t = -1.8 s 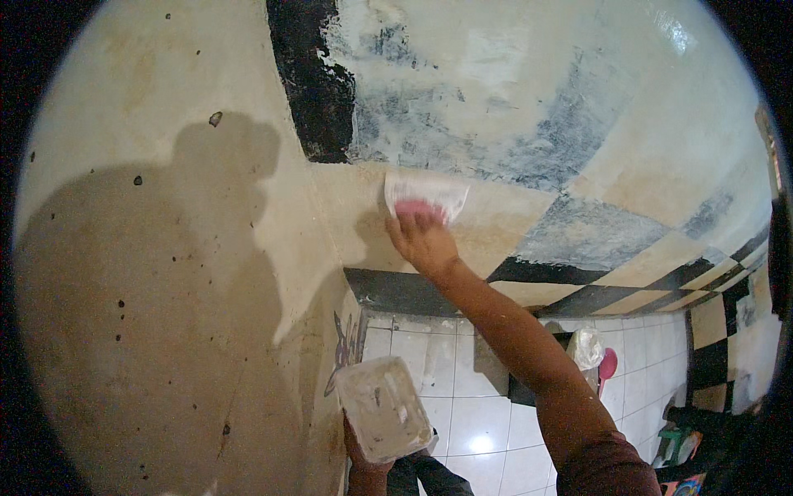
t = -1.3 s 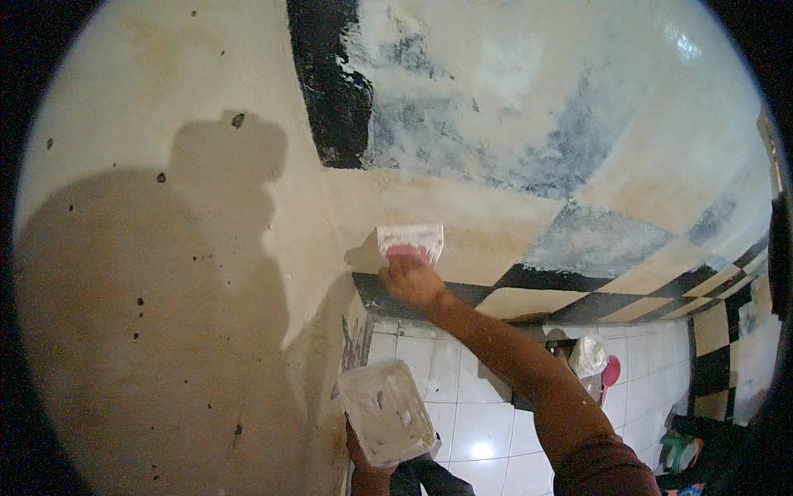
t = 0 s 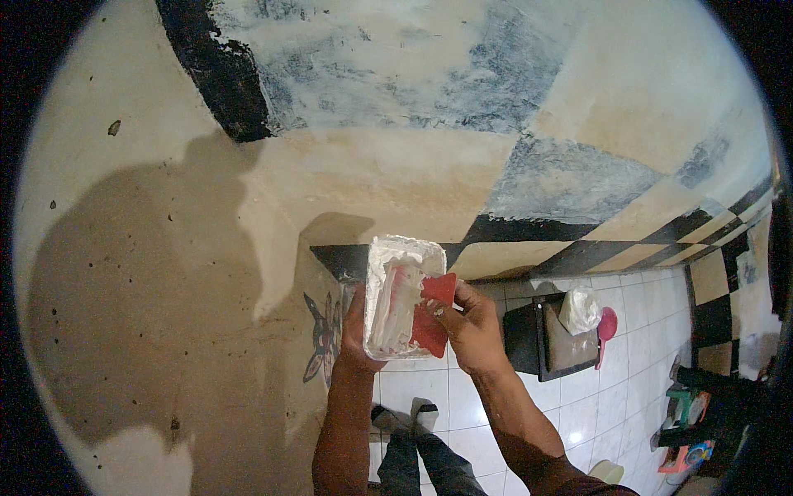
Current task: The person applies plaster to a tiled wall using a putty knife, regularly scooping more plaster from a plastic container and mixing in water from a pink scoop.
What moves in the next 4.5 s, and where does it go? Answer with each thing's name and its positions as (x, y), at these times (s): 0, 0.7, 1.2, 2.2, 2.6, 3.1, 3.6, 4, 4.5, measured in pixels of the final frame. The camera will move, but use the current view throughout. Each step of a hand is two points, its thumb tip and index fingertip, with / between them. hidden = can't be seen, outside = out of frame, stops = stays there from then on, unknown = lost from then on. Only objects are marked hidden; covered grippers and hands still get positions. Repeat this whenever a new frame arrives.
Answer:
red putty knife: (415, 308) (438, 301) (437, 298) (443, 198) (458, 246) (471, 211) (439, 238) (434, 215) (438, 188)
plastic plaster container: (403, 298) (409, 303) (403, 299) (361, 376) (373, 381) (380, 377) (379, 380) (378, 383) (376, 386)
left hand: (378, 303)/(389, 277) (369, 291)/(404, 283) (358, 290)/(391, 276) (322, 373)/(345, 355) (334, 379)/(357, 361) (340, 377)/(362, 357) unknown
right hand: (434, 305)/(428, 290) (451, 295)/(445, 284) (462, 296)/(454, 282) (463, 186)/(457, 187) (471, 255)/(465, 251) (483, 208)/(474, 209) (451, 236)/(439, 235) (447, 227)/(438, 224) (461, 179)/(455, 183)

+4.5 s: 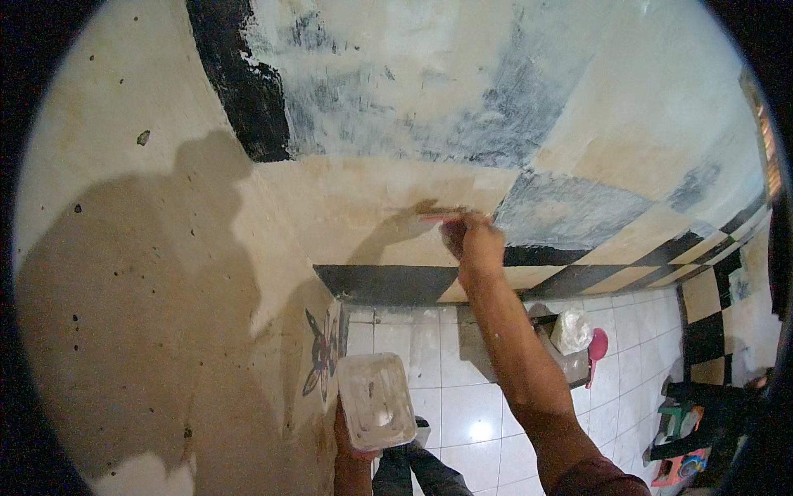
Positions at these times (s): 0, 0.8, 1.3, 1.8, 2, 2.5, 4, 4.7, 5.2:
red putty knife: (442, 216) (479, 187) (461, 243) (505, 148) (495, 241) (444, 215) (347, 230) (328, 172) (340, 201)
plastic plaster container: (377, 401) (382, 402) (383, 401) (379, 404) (378, 404) (374, 407) hidden (362, 408) (361, 412)
right hand: (465, 208)/(459, 211) (503, 182)/(488, 186) (470, 241)/(465, 241) (543, 145)/(527, 149) (522, 250)/(508, 244) (429, 258)/(423, 236) (329, 269)/(329, 258) (301, 231)/(302, 223) (320, 249)/(319, 237)

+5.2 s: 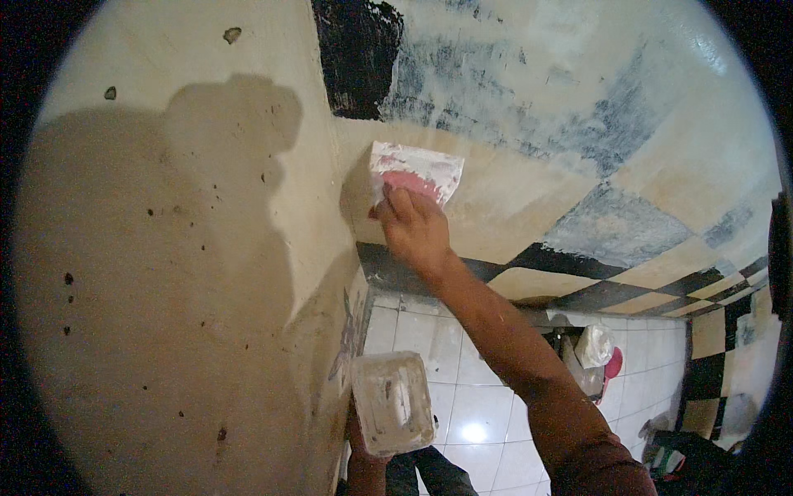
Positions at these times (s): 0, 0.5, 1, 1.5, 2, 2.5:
red putty knife: (414, 176) (418, 124) (441, 213) (459, 241) (453, 240) (502, 202)
plastic plaster container: (393, 403) (390, 400) (391, 404) (397, 402) (404, 400) (413, 397)
right hand: (383, 224)/(383, 211) (375, 186)/(376, 177) (414, 251)/(415, 235) (436, 275)/(439, 260) (430, 271)/(430, 257) (474, 233)/(474, 218)

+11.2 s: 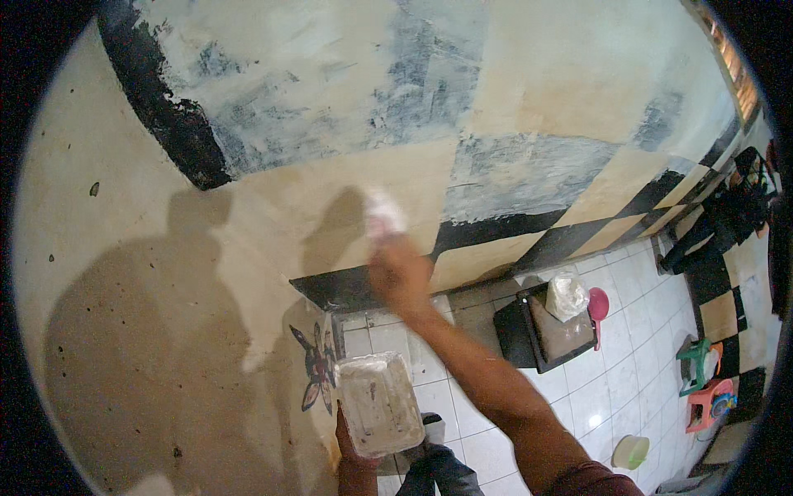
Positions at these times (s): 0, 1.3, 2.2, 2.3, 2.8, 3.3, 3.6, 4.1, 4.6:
red putty knife: (385, 221) (462, 330) (561, 332) (566, 328) (574, 321) (566, 320) (586, 309) (590, 302) (597, 296)
plastic plaster container: hidden (373, 392) (499, 333) (519, 333) (549, 329) (543, 324) (565, 314) (572, 309) (579, 305)
pink water scoop: (597, 305) (597, 305) (597, 305) (597, 305) (597, 305) (597, 305) (595, 309) (603, 299) (654, 270)
right hand: (378, 254)/(382, 246) (466, 340)/(471, 330) (584, 330)/(581, 322) (584, 319)/(581, 310) (613, 317)/(614, 314) (601, 331)/(610, 328) (594, 340)/(594, 342) (605, 327)/(604, 330) (662, 315)/(655, 313)

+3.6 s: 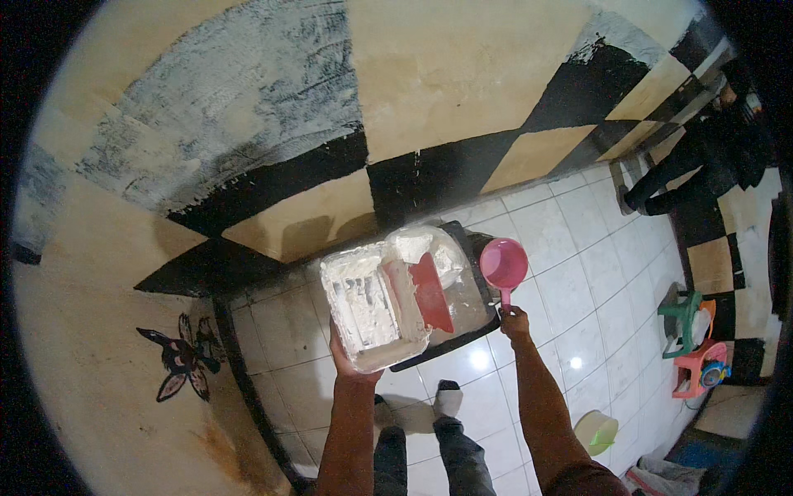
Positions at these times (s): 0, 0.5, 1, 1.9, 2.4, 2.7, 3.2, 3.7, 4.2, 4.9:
red putty knife: (419, 294) (433, 278) (442, 270) (414, 262) (413, 265) (415, 267) (428, 275) (428, 275) (446, 279) (440, 280)
plastic plaster container: (373, 305) (393, 295) (403, 289) (407, 292) (406, 294) (407, 296) (415, 295) (415, 295) (418, 295) (399, 300)
pink water scoop: (503, 264) (499, 256) (546, 223) (492, 250) (489, 260) (492, 261) (515, 256) (508, 258) (526, 245) (497, 257)
left hand: (337, 316)/(361, 294) (360, 304)/(380, 281) (364, 299)/(385, 275) (364, 300)/(390, 277) (366, 304)/(389, 280) (370, 305)/(390, 282) (372, 304)/(395, 281) (374, 304)/(393, 281) (373, 304)/(395, 281) (360, 310)/(379, 287)
right hand: (503, 308)/(508, 309) (505, 298)/(505, 302) (565, 322)/(555, 311) (526, 367)/(519, 338) (521, 372)/(517, 345) (525, 373)/(519, 348) (545, 371)/(535, 349) (534, 367)/(532, 351) (557, 355)/(546, 341) (502, 304)/(504, 301)

